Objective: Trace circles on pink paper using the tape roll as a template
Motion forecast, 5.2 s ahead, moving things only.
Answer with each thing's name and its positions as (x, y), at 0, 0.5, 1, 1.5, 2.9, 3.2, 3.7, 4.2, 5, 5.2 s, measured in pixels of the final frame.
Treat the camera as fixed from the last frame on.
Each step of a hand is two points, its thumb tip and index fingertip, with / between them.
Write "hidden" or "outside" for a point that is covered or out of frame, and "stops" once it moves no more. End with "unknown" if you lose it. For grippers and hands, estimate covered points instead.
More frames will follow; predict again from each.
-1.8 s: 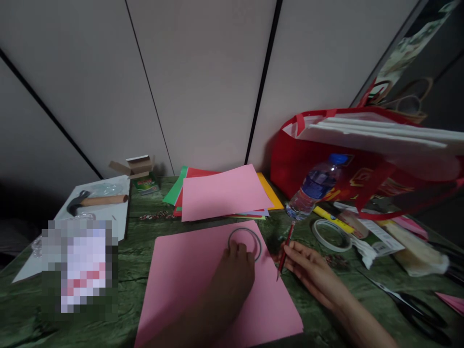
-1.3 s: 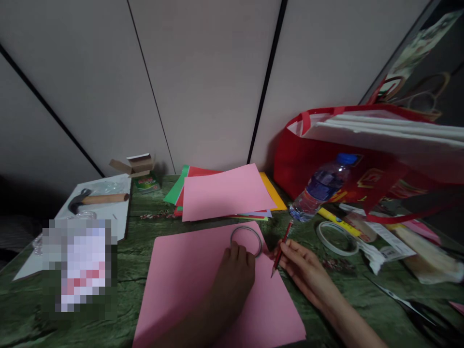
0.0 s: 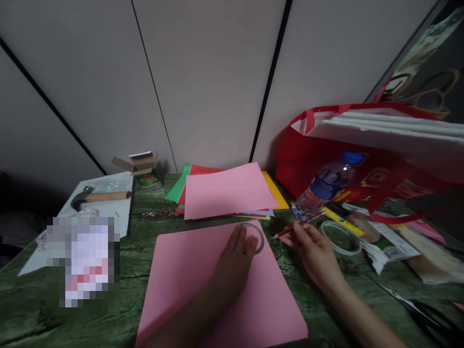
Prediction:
red pencil: (294, 226) (262, 202) (243, 202) (264, 203) (302, 263) (298, 296) (270, 301) (291, 299) (222, 217) (216, 226)
left hand: (242, 257)/(255, 241) (247, 263)/(262, 245) (251, 266)/(263, 246) (246, 263)/(263, 246) (253, 243)/(256, 242) (252, 243)/(255, 243) (251, 242)/(260, 238) (251, 242)/(259, 238) (251, 248)/(257, 237) (251, 246)/(255, 233)
right hand: (293, 224)/(292, 230) (254, 204)/(256, 205) (239, 207)/(239, 204) (257, 206)/(260, 207) (281, 252)/(276, 251) (278, 279)/(269, 271) (259, 288)/(246, 278) (275, 286)/(265, 282) (224, 226)/(220, 225) (224, 238)/(219, 241)

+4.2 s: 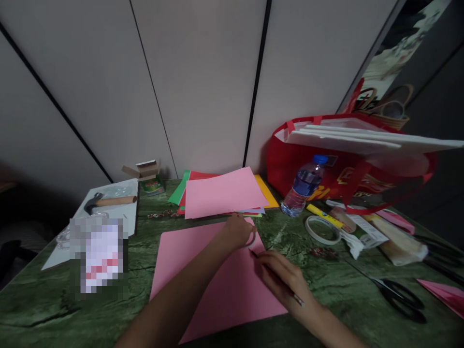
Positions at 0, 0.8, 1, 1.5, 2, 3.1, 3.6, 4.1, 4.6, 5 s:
white tape roll: (245, 234) (242, 234) (243, 235) (243, 233) (243, 232) (154, 262) (177, 264) (153, 268) (178, 253) (208, 269)
red pencil: (276, 277) (218, 214) (213, 222) (215, 216) (239, 195) (298, 292) (318, 306) (310, 295) (317, 294) (317, 287)
stack of pink paper sheets: (214, 271) (214, 271) (214, 271) (214, 271) (214, 271) (220, 277) (243, 276) (232, 277) (241, 267) (247, 262)
left hand: (245, 235)/(252, 232) (244, 240)/(250, 232) (244, 239)/(248, 229) (247, 241)/(249, 233) (244, 243)/(249, 239) (153, 280)/(152, 283) (177, 283)/(172, 281) (152, 276)/(154, 273) (177, 260)/(176, 263) (197, 286)/(206, 284)
right hand: (264, 268)/(255, 265) (220, 221)/(217, 220) (220, 232)/(216, 234) (219, 221)/(217, 223) (236, 196)/(243, 197) (274, 291)/(278, 272) (298, 314)/(298, 280) (290, 312)/(288, 276) (296, 304)/(295, 278) (301, 302)/(292, 270)

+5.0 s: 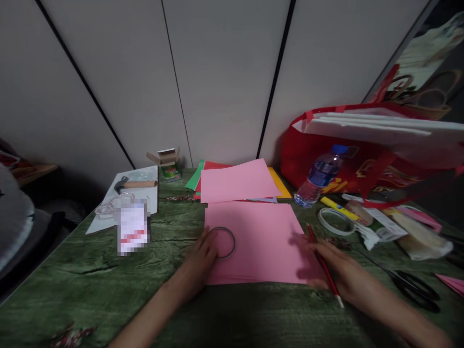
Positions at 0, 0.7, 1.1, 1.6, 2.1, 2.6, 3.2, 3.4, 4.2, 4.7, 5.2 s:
red pencil: (324, 264) (272, 224) (288, 224) (265, 211) (248, 221) (248, 220) (246, 213) (241, 212) (226, 208) (253, 216) (270, 240)
left hand: (212, 255)/(219, 254) (219, 262)/(208, 234) (217, 263)/(205, 235) (220, 265)/(213, 241) (217, 263)/(213, 244) (221, 261)/(212, 240) (216, 263)/(235, 248) (219, 265)/(234, 251) (224, 262)/(234, 249) (229, 255)/(231, 240) (223, 253)/(231, 245)
right hand: (307, 276)/(300, 250) (261, 225)/(262, 217) (276, 221)/(280, 215) (257, 203)/(246, 205) (242, 213)/(235, 219) (240, 213)/(235, 218) (238, 213)/(238, 216) (234, 212)/(237, 212) (221, 214)/(223, 209) (244, 219)/(250, 219) (251, 234)/(251, 241)

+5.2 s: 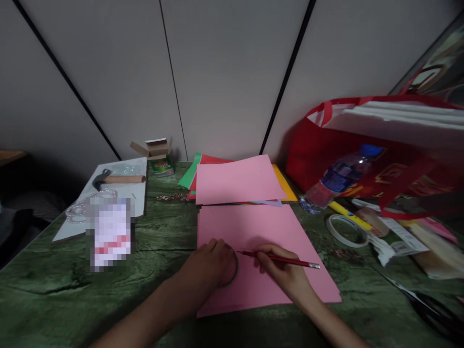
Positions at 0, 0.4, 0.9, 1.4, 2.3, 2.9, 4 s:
red pencil: (279, 259) (271, 256) (285, 289) (272, 312) (249, 335) (245, 333) (222, 317)
left hand: (221, 269)/(230, 259) (216, 268)/(232, 262) (211, 266)/(231, 262) (214, 266)/(231, 262) stops
right hand: (256, 251)/(254, 257) (252, 251)/(249, 257) (257, 279)/(256, 289) (251, 307)/(244, 305) (239, 337)/(221, 315) (243, 330)/(232, 327) (219, 333)/(213, 324)

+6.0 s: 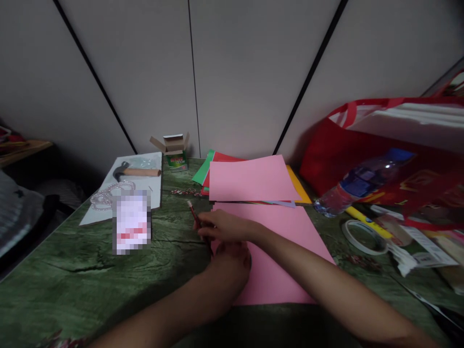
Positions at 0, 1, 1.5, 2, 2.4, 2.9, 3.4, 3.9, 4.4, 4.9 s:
white tape roll: hidden (235, 257) (235, 256) (256, 251) (269, 254) stops
red pencil: (199, 223) (338, 241) (341, 253) (336, 247) (315, 232) (289, 229) (287, 226) (273, 209) (264, 211) (283, 211)
right hand: (200, 235)/(199, 235) (337, 229)/(334, 236) (342, 242)/(338, 251) (335, 239)/(331, 247) (318, 221)/(310, 228) (292, 220)/(288, 224) (291, 216)/(287, 220) (273, 207)/(268, 207) (262, 208)/(258, 209) (281, 209)/(277, 211)

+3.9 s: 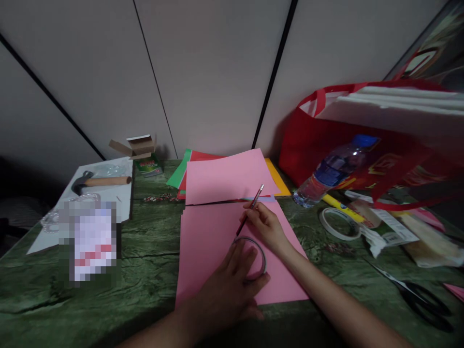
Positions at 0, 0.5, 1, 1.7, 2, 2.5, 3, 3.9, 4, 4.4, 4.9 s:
red pencil: (249, 212) (240, 215) (260, 212) (275, 222) (277, 225) (307, 252) (318, 288) (290, 338) (280, 342) (266, 345) (294, 218)
left hand: (257, 322)/(269, 277) (259, 326)/(269, 275) (261, 326)/(269, 275) (251, 274)/(265, 265) (251, 269)/(260, 272) (253, 269)/(255, 275) (254, 270)/(256, 275) (254, 270)/(252, 274) (253, 269)/(252, 272) (253, 270)/(252, 273) (248, 273)/(260, 268)
right hand: (248, 209)/(245, 209) (238, 211)/(235, 212) (257, 210)/(254, 212) (273, 221)/(271, 222) (275, 223)/(273, 225) (298, 253)/(293, 251) (299, 279)/(292, 281) (274, 324)/(256, 315) (267, 327)/(249, 313) (259, 325)/(240, 313) (285, 223)/(288, 209)

